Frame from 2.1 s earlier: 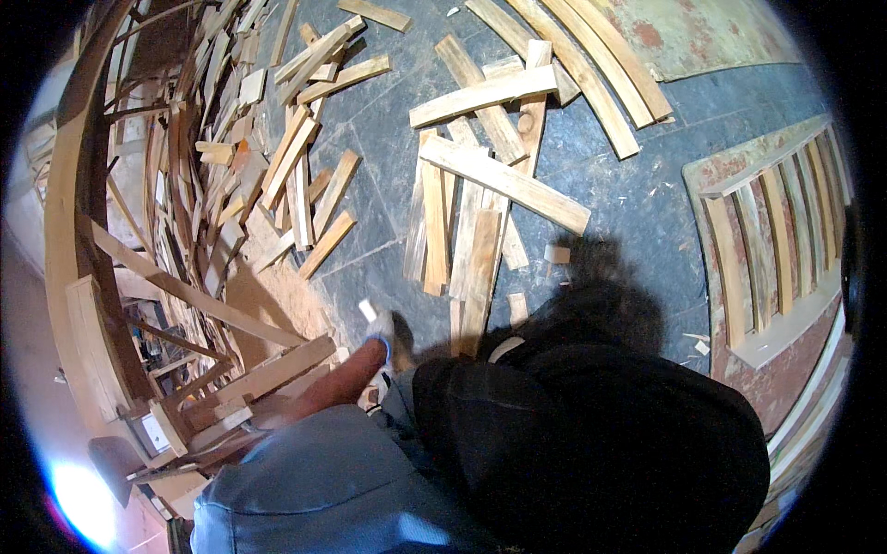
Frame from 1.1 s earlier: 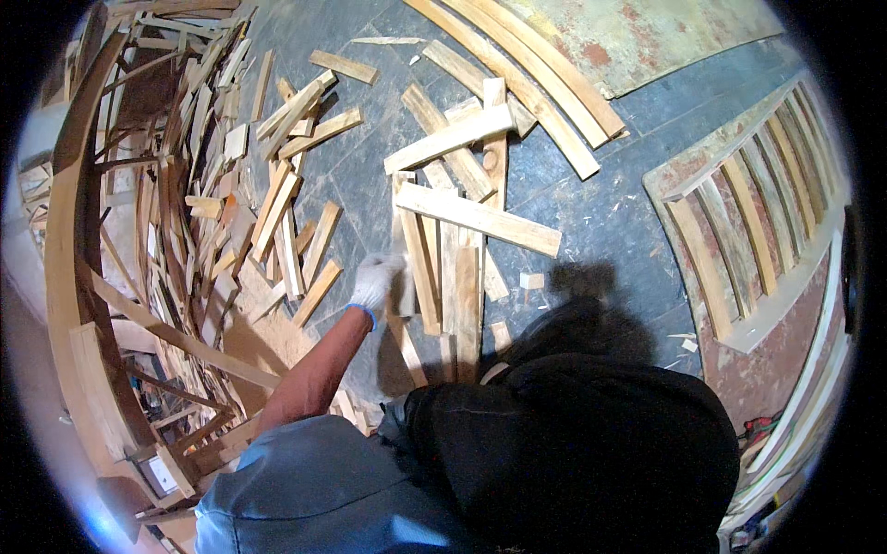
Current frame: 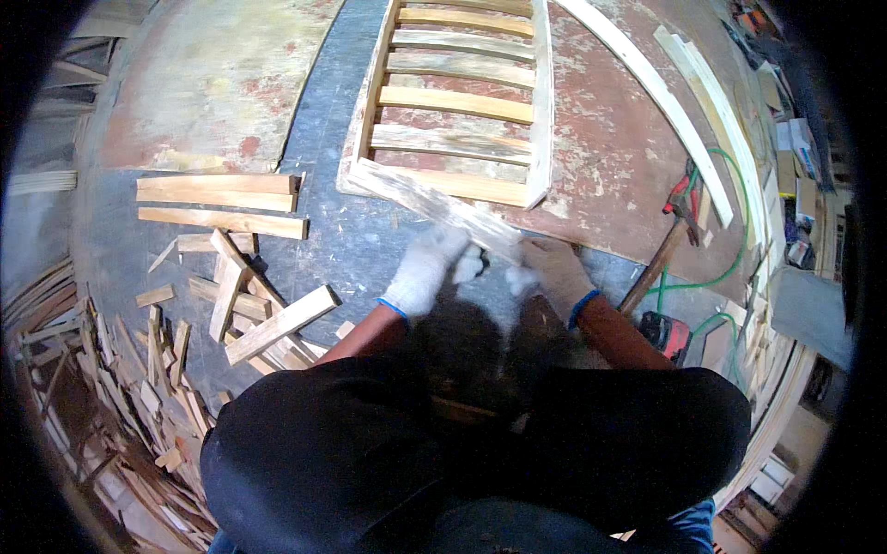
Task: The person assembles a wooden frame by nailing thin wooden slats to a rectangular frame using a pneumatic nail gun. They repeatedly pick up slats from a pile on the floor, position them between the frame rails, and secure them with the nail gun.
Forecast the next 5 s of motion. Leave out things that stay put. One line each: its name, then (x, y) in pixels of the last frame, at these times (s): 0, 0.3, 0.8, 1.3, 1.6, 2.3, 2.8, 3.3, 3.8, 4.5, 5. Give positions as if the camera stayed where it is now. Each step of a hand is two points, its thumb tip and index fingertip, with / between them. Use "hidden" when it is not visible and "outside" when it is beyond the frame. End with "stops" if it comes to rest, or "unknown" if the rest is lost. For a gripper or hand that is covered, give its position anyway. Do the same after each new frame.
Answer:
slatted wooden frame: (457, 80) (457, 80) (457, 80) (457, 80) (457, 80) (468, 85) (471, 99) (483, 99) stops
red pneumatic nail gun: (665, 337) (665, 337) (665, 337) (665, 337) (665, 337) (665, 337) (665, 337) (665, 337) (662, 347) (663, 346) (691, 310)
gray-streaked wooden slat: (437, 211) (448, 204) (443, 184) (441, 174) (444, 174) (439, 180) (441, 177) stops
left hand: (467, 239)/(476, 240) (503, 228)/(511, 185) (494, 202)/(501, 182) (495, 189)/(498, 169) (498, 188)/(500, 167) (488, 193)/(487, 172) (482, 193)/(486, 165) (496, 193)/(498, 166) (524, 203)/(509, 173) (534, 202)/(511, 176) (532, 204)/(505, 180)
right hand: (519, 243)/(508, 257) (527, 229)/(530, 229) (608, 245)/(600, 242) (614, 274)/(608, 272) (611, 277)/(607, 273) (630, 280)/(623, 277) (643, 296)/(636, 294) (654, 330)/(655, 325) (664, 361)/(669, 355) (648, 360)/(663, 355) (699, 341)/(684, 336)

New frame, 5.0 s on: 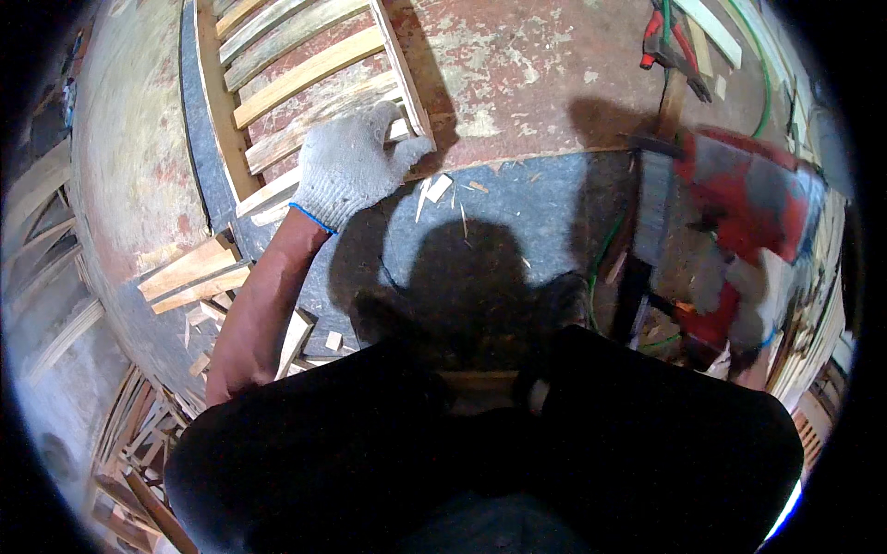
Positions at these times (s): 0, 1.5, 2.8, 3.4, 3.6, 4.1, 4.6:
slatted wooden frame: (305, 58) (309, 64) (302, 67) (298, 61) (285, 13) (285, 22) (240, 132)
red pneumatic nail gun: (721, 222) (567, 163) (560, 158) (599, 150) (611, 165) (598, 164) (599, 168)
gray-streaked wooden slat: (326, 166) (325, 164) (320, 169) (320, 169) (334, 169) (364, 181) (402, 265)
left hand: (432, 144)/(394, 127) (424, 154)/(395, 110) (350, 173)/(329, 158) (351, 172)/(333, 146) (235, 113)/(212, 105) (237, 117)/(245, 127) (254, 250)/(249, 239)
right hand: (743, 259)/(720, 251) (602, 169)/(584, 183) (597, 167)/(560, 170) (632, 158)/(611, 175) (632, 167)/(615, 174) (610, 206)/(624, 189) (610, 210)/(623, 191)

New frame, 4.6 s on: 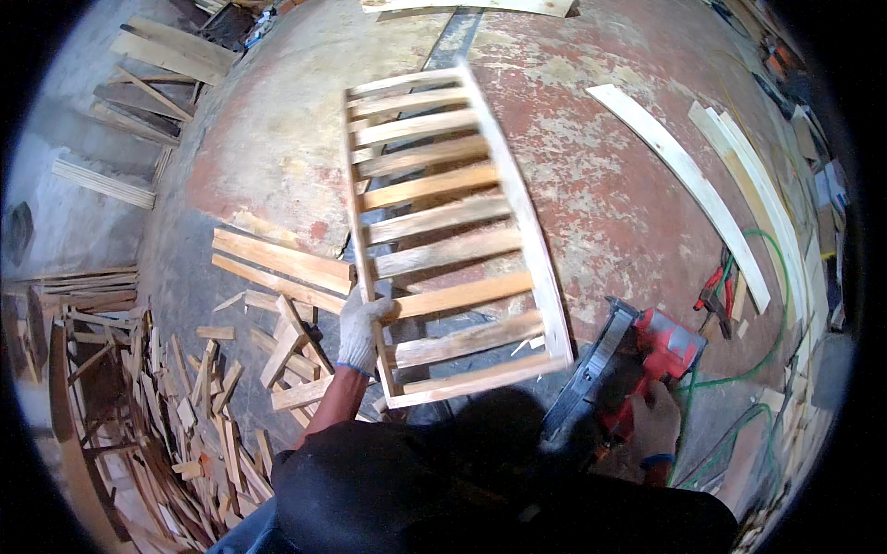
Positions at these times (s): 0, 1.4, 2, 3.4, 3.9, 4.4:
slatted wooden frame: (437, 215) (439, 153) (456, 223) (488, 241) (495, 242) (501, 237)
red pneumatic nail gun: (640, 367) (635, 386) (635, 386) (641, 351) stops
gray-streaked wooden slat: (478, 379) (574, 155) (586, 182) (566, 190) (561, 191) (559, 191)
left hand: (386, 300)/(383, 289) (386, 214)/(381, 192) (442, 305)/(431, 300) (584, 219)/(596, 223) stops
right hand: (636, 396)/(648, 387) (569, 249)/(569, 213) (611, 289)/(614, 273) (638, 364)/(633, 365) stops

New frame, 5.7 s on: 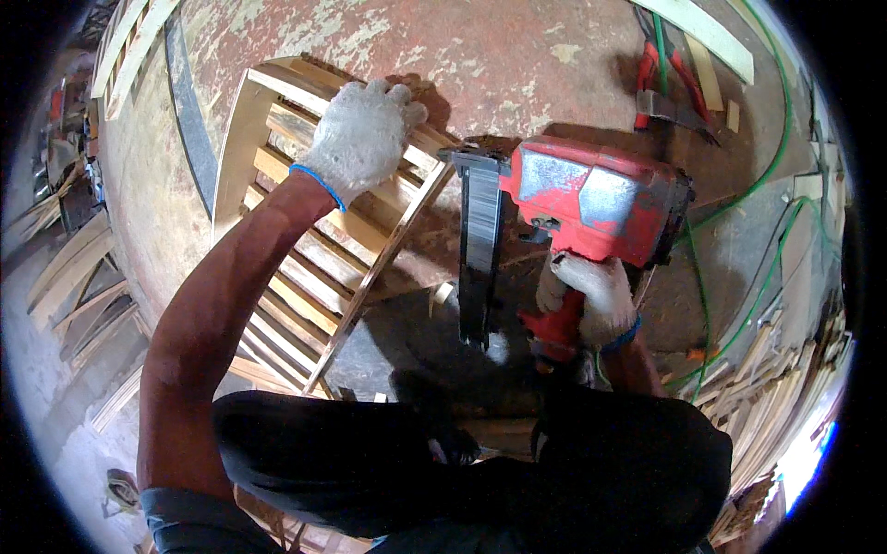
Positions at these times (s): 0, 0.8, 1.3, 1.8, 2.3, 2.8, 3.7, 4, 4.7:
slatted wooden frame: (319, 233) (317, 235) (319, 238) (319, 240) (317, 240) (319, 241) (310, 246) (289, 241) (291, 265)
red pneumatic nail gun: (568, 229) (563, 235) (542, 274) (523, 278) (521, 278) (526, 278) (559, 277) (559, 263) (551, 269)
left hand: (404, 126)/(412, 115) (402, 127)/(415, 112) (399, 124)/(416, 110) (400, 124)/(418, 108) (398, 125)/(417, 108) (397, 123)/(416, 107) (400, 119)/(416, 106) (390, 125)/(408, 83) (340, 339)/(337, 328)
right hand: (561, 262)/(552, 282) (559, 270)/(554, 284) (552, 298)/(538, 305) (538, 300)/(521, 309) (533, 303)/(519, 310) (539, 306)/(509, 286) (569, 293)/(551, 294) (549, 285)/(541, 273) (576, 281)/(560, 273)

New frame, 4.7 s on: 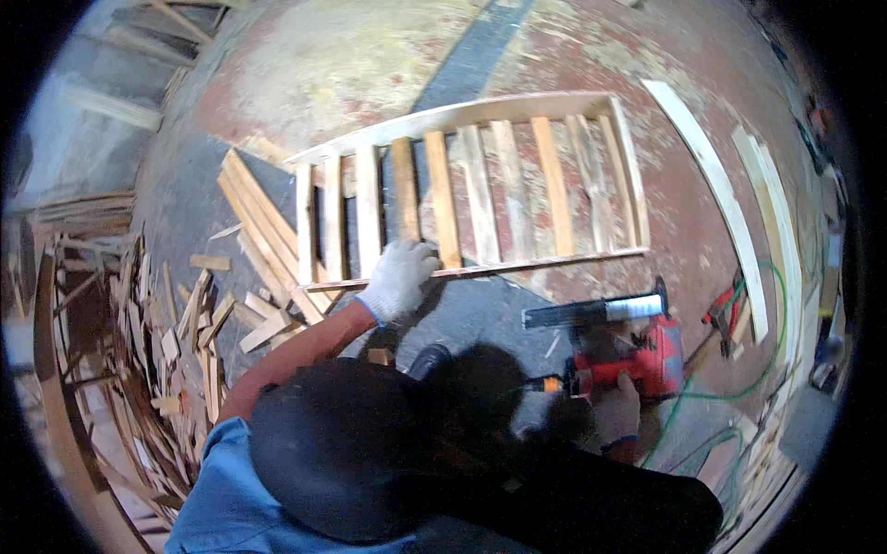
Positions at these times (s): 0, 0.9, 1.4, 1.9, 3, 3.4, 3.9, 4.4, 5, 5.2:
slatted wooden frame: (464, 191) (499, 203) (490, 215) (492, 215) (474, 123) (467, 134) (475, 156) (486, 161) (482, 155) (482, 155)
red pneumatic nail gun: (621, 353) (632, 347) (630, 347) (627, 343) (632, 353) (631, 348) (630, 350) (627, 342) (601, 346) (599, 347)
gray-streaked wooden slat: (632, 170) (651, 157) (642, 157) (641, 152) (344, 61) (329, 76) (316, 121) (316, 134) stops
left hand: (426, 278)/(433, 267) (489, 281)/(487, 269) (410, 165)/(398, 167) (394, 189)/(395, 188) (474, 187)/(466, 167) (454, 196)/(440, 186) (491, 239)/(471, 226) (445, 263)/(441, 242) (332, 361)/(326, 335) (331, 361)/(329, 335)
right hand: (616, 375)/(604, 366) (606, 382)/(598, 376) (591, 384)/(583, 394) (594, 376)/(584, 390) (597, 379)/(585, 390) (597, 379)/(586, 388) (610, 377)/(602, 391) (623, 365)/(622, 375) (606, 328)/(610, 338) (602, 327)/(608, 340)

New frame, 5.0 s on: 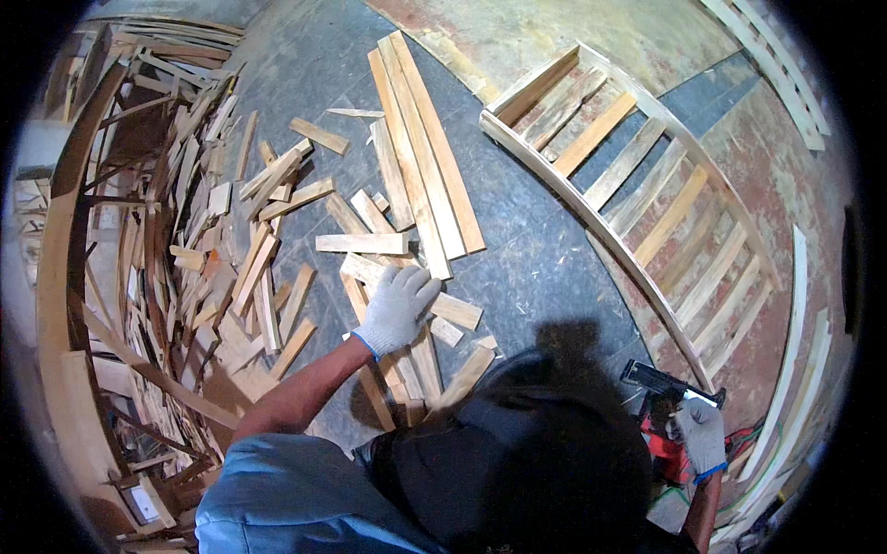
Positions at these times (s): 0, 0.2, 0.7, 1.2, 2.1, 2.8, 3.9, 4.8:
red pneumatic nail gun: (668, 422) (670, 423) (666, 427) (670, 413) (668, 412) (697, 437) (663, 384) (667, 384)
thick pale wooden slat: (362, 244) (362, 244) (362, 244) (362, 244) (366, 250) (370, 251) (330, 266) (330, 266)
short tan wooden slat: (295, 301) (295, 301) (295, 301) (295, 301) (295, 301) hidden (305, 297) (321, 286)
short orange wooden slat: (292, 349) (292, 349) (292, 349) (292, 349) (292, 349) (292, 349) (292, 349) (313, 345)
left hand: (426, 312)/(435, 283) (423, 310)/(436, 283) (445, 298)/(439, 277) (435, 295)/(436, 274) (353, 247)/(349, 234) (424, 270)/(430, 267) (304, 309)/(297, 306) (302, 322)/(295, 330)
right hand: (681, 410)/(677, 420) (681, 409)/(678, 422) (680, 416)/(674, 426) (683, 415)/(675, 428) (684, 412)/(678, 418) (665, 418)/(655, 421) (695, 401)/(695, 402) (695, 403)/(696, 407)

